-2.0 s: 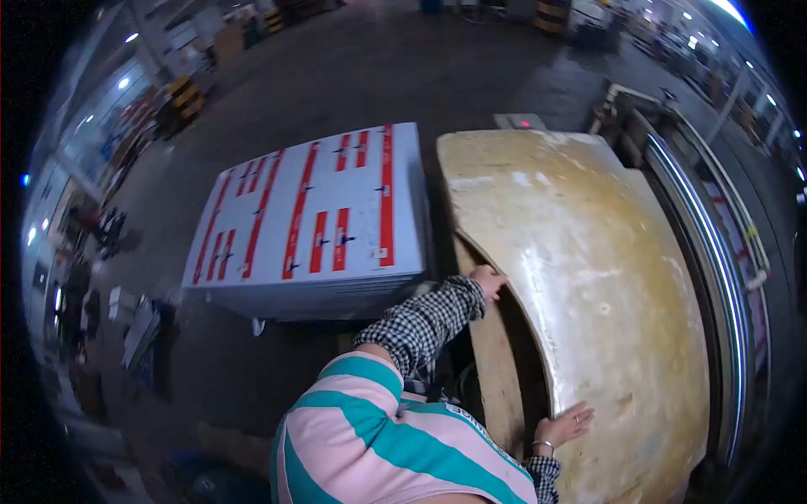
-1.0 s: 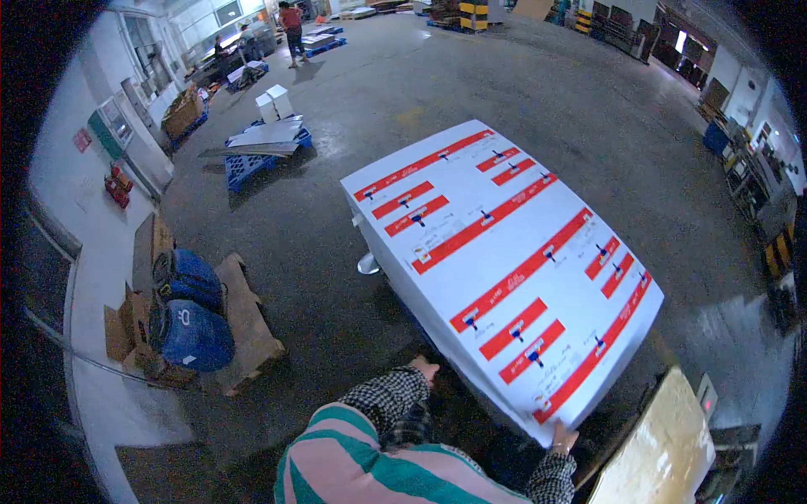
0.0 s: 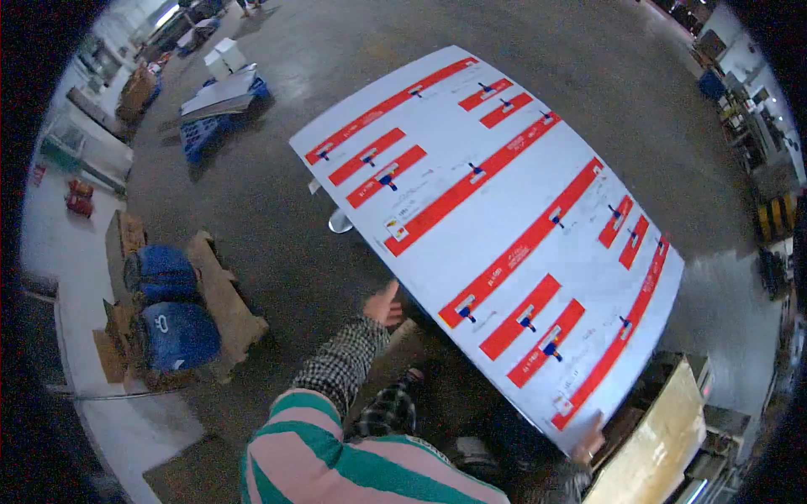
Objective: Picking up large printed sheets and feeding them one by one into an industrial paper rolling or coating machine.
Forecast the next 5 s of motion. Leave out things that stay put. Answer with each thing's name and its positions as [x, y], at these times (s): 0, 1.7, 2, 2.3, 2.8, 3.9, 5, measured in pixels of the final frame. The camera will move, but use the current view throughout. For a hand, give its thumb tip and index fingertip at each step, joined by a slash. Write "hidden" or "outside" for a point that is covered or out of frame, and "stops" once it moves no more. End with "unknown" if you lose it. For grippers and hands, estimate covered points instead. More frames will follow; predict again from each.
batch of red-and-white printed sheets: [502, 214] [525, 208] [521, 264] [492, 323] [280, 386] outside outside
left hand: [400, 284]/[399, 296] [341, 125]/[333, 122] [328, 113]/[327, 98] [284, 170]/[288, 140] [371, 140]/[389, 131] [476, 237]/[482, 243] [514, 221]/[506, 203]
right hand: [599, 410]/[587, 421] [591, 428]/[583, 438] [576, 459]/[564, 475] outside [294, 491]/[300, 482] [226, 487]/[237, 482] outside

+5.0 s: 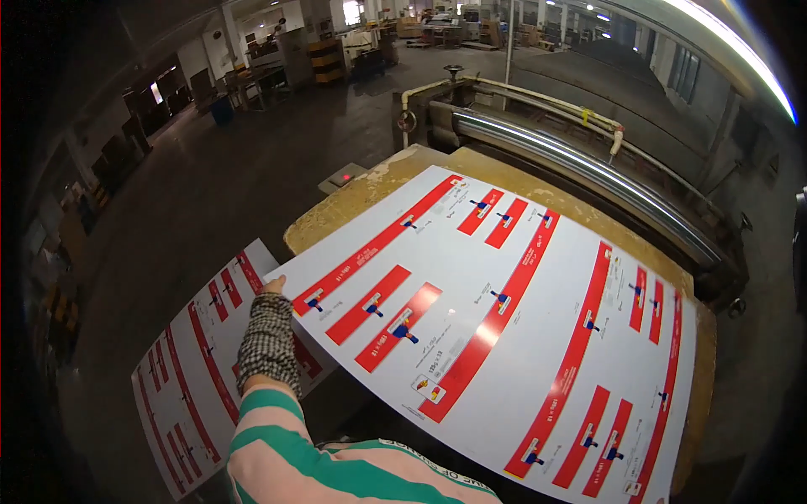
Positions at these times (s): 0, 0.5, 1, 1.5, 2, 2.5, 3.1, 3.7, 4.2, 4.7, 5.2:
batch of red-and-white printed sheets: [536, 321] [517, 326] [520, 322] [527, 329] [515, 315] [532, 320] [515, 327] [512, 321] [512, 331] [521, 316] [510, 322]
left hand: [283, 276]/[274, 286] [365, 363]/[369, 365] [416, 413]/[426, 415] [412, 421]/[418, 427] [398, 404]/[405, 399] [403, 397]/[409, 386] [407, 397]/[416, 387] [399, 382]/[410, 374] [398, 376]/[405, 367] [410, 383]/[415, 374] [414, 390]/[416, 382]
right hand: [691, 478]/[684, 478] outside [655, 494]/[640, 500] [667, 464]/[654, 471] [628, 501]/outside outside outside [622, 498]/outside outside outside [543, 456]/[550, 455]

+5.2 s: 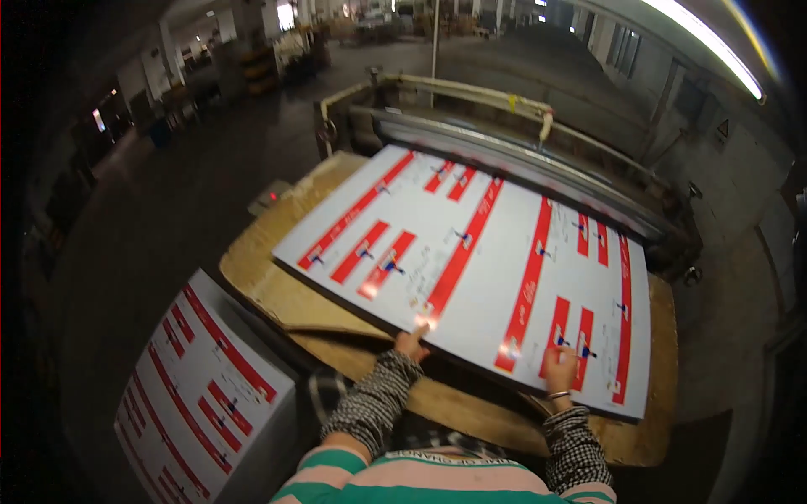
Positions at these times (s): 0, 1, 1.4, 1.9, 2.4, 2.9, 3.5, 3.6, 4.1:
red-and-white printed sheet: hidden [491, 238] [508, 199] [520, 184] [520, 184] hidden hidden hidden hidden
red-and-white printed sheet: hidden hidden hidden [499, 244] [498, 248] [526, 133] [526, 133] [526, 133] hidden
red-and-white printed sheet: hidden hidden hidden hidden hidden [499, 261] [496, 249] [502, 237] [521, 195]
left hand: [428, 323]/[425, 321] [424, 334]/[427, 339] [430, 326]/[433, 332] stops
right hand: [556, 354]/[561, 353] [476, 339]/[476, 332] [479, 307]/[491, 297] [482, 332]/[479, 330] [476, 348]/[478, 340] [463, 352]/[463, 322] [470, 341]/[468, 330] [475, 323]/[476, 314] [471, 333]/[463, 320]

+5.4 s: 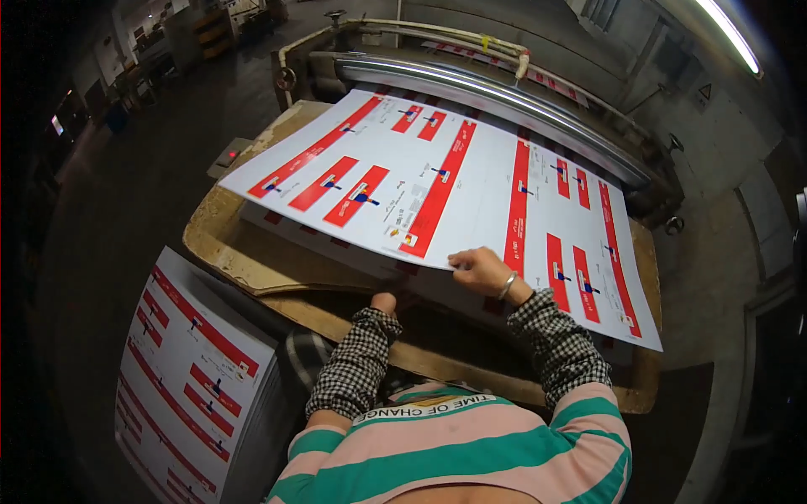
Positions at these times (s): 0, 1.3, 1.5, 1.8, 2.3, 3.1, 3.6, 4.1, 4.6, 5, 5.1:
red-and-white printed sheet: hidden [479, 200] [491, 162] [504, 148] hidden hidden hidden hidden hidden hidden hidden
red-and-white printed sheet: hidden hidden hidden [486, 207] [491, 203] [520, 136] hidden hidden hidden hidden hidden
red-and-white printed sheet: hidden hidden hidden hidden hidden [497, 192] [499, 166] [499, 139] hidden hidden hidden
red-and-white printed sheet: hidden hidden hidden hidden hidden hidden hidden [485, 188] [490, 164] [502, 134] [502, 134]
right hand: [459, 270]/[455, 263] [452, 292]/[446, 284] [449, 259]/[453, 252] [442, 295]/[442, 275] [442, 287]/[447, 288] [449, 263]/[448, 264] [445, 259]/[451, 254] [456, 262]/[450, 257] [450, 255]/[453, 250] [452, 284]/[447, 277] [457, 265]/[450, 259]

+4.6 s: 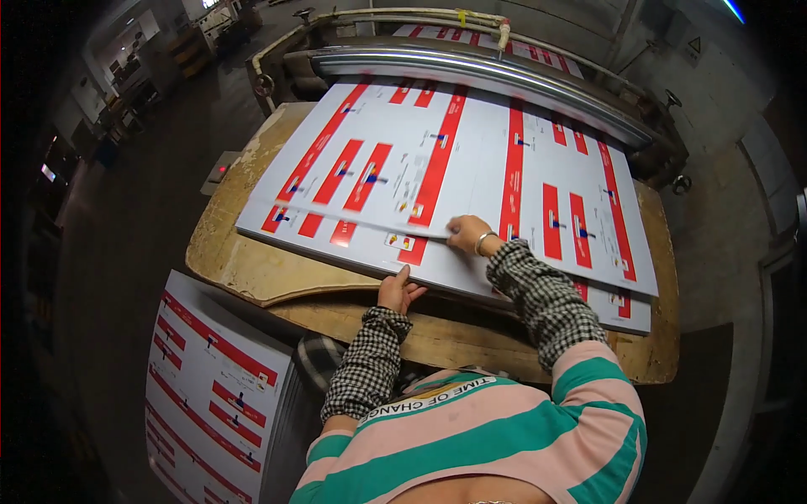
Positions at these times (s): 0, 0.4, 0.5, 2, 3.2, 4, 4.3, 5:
red-and-white printed sheet: [479, 146] [489, 113] [489, 113] hidden hidden hidden hidden hidden
red-and-white printed sheet: hidden hidden hidden hidden hidden [480, 181] [487, 155] hidden
left hand: [405, 268]/[413, 270] [416, 282]/[418, 285] [411, 275]/[418, 281] [405, 274]/[411, 275] [410, 272]/[417, 275] [404, 277]/[410, 271] [405, 270]/[411, 272] [401, 276]/[408, 268]
right hand: [449, 245]/[453, 238] [454, 275]/[448, 268] [457, 256]/[449, 250] [443, 273]/[437, 263] [448, 250]/[448, 243] [450, 279]/[444, 273] [446, 251]/[449, 244] [445, 269]/[447, 268]

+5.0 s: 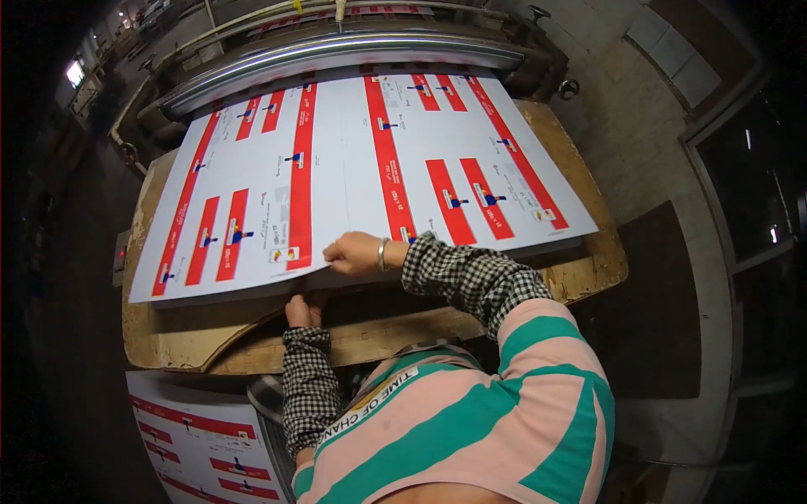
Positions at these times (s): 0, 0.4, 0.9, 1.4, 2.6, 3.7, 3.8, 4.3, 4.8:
red-and-white printed sheet: [340, 157] [359, 138] [338, 121] hidden hidden hidden hidden hidden hidden
red-and-white printed sheet: hidden hidden [344, 179] [349, 156] hidden hidden hidden hidden hidden
red-and-white printed sheet: hidden hidden hidden hidden hidden [356, 182] [356, 182] [351, 173] [354, 137]
left hand: [303, 286]/[307, 274] [318, 284]/[324, 284] [322, 291]/[329, 288] [320, 285]/[328, 285] [317, 286]/[324, 285] [324, 288]/[324, 277] [324, 279]/[323, 271] [318, 284]/[323, 275] [320, 282]/[324, 280]
right hand: [336, 264]/[339, 262] [345, 251]/[347, 242] [353, 257]/[347, 256] [351, 253]/[350, 249] [347, 256]/[348, 243] [365, 296]/[359, 271] [366, 292]/[358, 267] [357, 258]/[358, 259] [352, 232]/[356, 232]

